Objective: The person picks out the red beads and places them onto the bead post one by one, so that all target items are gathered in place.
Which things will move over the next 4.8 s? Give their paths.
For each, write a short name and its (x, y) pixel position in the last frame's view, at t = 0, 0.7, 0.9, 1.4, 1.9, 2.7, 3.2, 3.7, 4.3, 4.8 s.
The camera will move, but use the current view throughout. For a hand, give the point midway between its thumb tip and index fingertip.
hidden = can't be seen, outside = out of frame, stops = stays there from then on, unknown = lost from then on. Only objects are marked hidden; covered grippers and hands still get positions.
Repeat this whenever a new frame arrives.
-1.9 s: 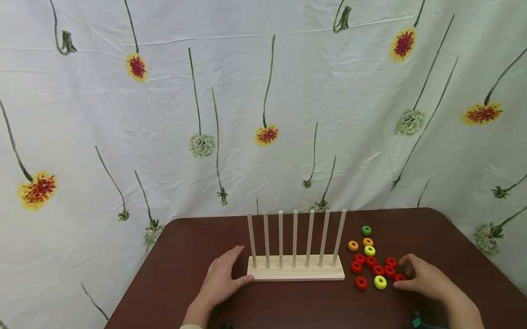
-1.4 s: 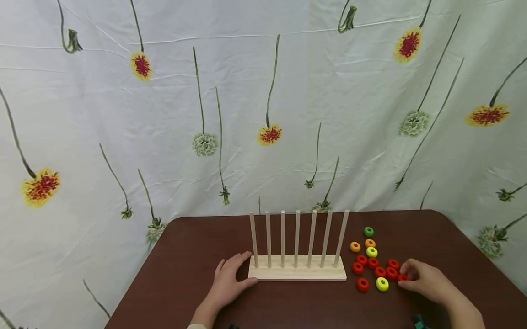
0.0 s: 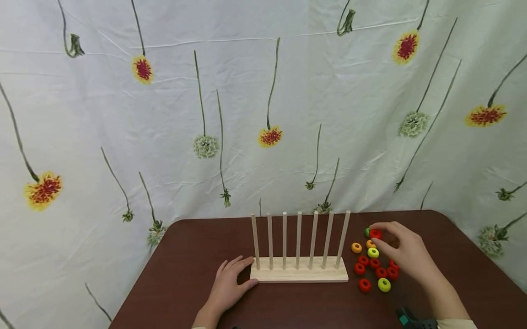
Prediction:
red bead: (376, 235) (361, 209) (355, 207) (349, 208) (348, 212) (346, 221) (344, 232) (342, 244) (339, 253) (338, 261)
right hand: (359, 234) (345, 210) (340, 208) (336, 208) (335, 213) (334, 219) (332, 232) (330, 245) (329, 256) (326, 262)

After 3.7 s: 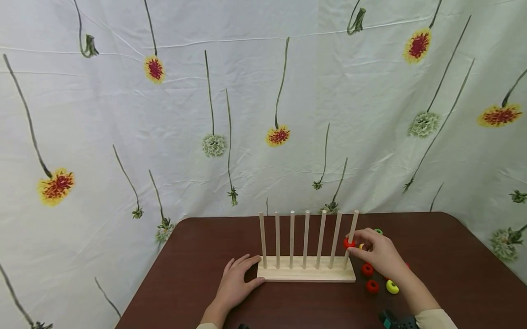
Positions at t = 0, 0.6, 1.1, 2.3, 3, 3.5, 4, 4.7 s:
red bead: (350, 244) (347, 254) (345, 261) (344, 266) stops
right hand: (337, 245) (336, 256) (333, 262) (338, 260) (354, 251) (374, 253) (395, 258) (390, 265)

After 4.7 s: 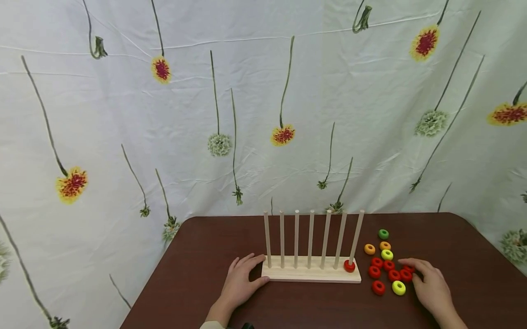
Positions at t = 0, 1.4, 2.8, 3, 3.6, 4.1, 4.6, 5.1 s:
red bead: (408, 269) (411, 254) (376, 212) (374, 210) (364, 209) (361, 212) (360, 222) (358, 231)
right hand: (396, 266) (395, 251) (362, 211) (360, 209) (350, 206) (348, 210) (347, 221) (344, 230)

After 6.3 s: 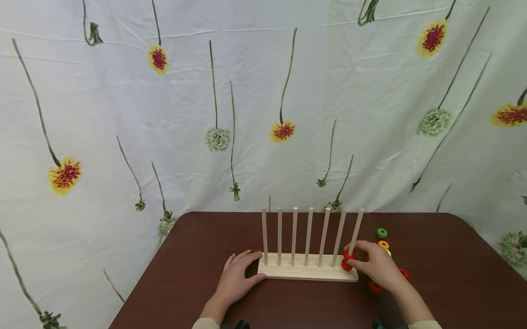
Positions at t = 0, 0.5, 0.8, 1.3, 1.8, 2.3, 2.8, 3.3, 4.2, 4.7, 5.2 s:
red bead: (403, 273) (403, 273) (403, 273) (403, 273) (403, 273) (403, 273) (403, 273) (401, 271) (401, 258) (403, 251) (403, 241)
right hand: (335, 257) (334, 259) (334, 259) (348, 249) (376, 250) (383, 265) (384, 269) (382, 265) (384, 252) (385, 244) (386, 236)

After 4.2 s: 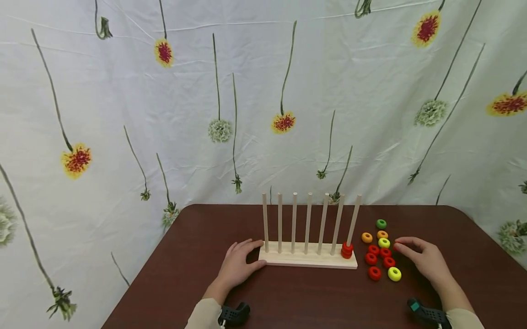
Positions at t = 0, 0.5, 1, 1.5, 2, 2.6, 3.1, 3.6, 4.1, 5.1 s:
red bead: (399, 245) (400, 238) (400, 228) (394, 223) (388, 222) (380, 220) (375, 218) (371, 217) (367, 214) (363, 201)
right hand: (383, 242) (384, 234) (384, 225) (379, 219) (374, 218) (367, 218) (361, 218) (358, 216) (354, 213) (351, 203)

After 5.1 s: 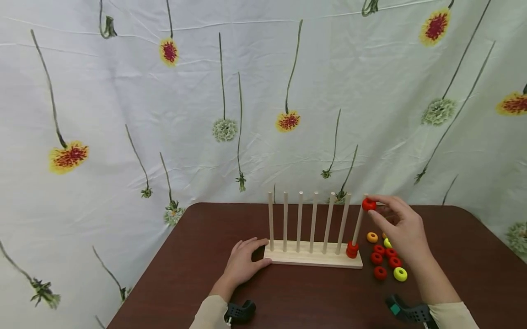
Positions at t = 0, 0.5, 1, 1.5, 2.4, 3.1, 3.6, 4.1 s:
red bead: (369, 204) (367, 195) (362, 191) (362, 190) (366, 192) (363, 204) (362, 210) (360, 214)
right hand: (357, 204) (355, 195) (350, 191) (350, 191) (353, 191) (351, 203) (350, 210) (349, 214)

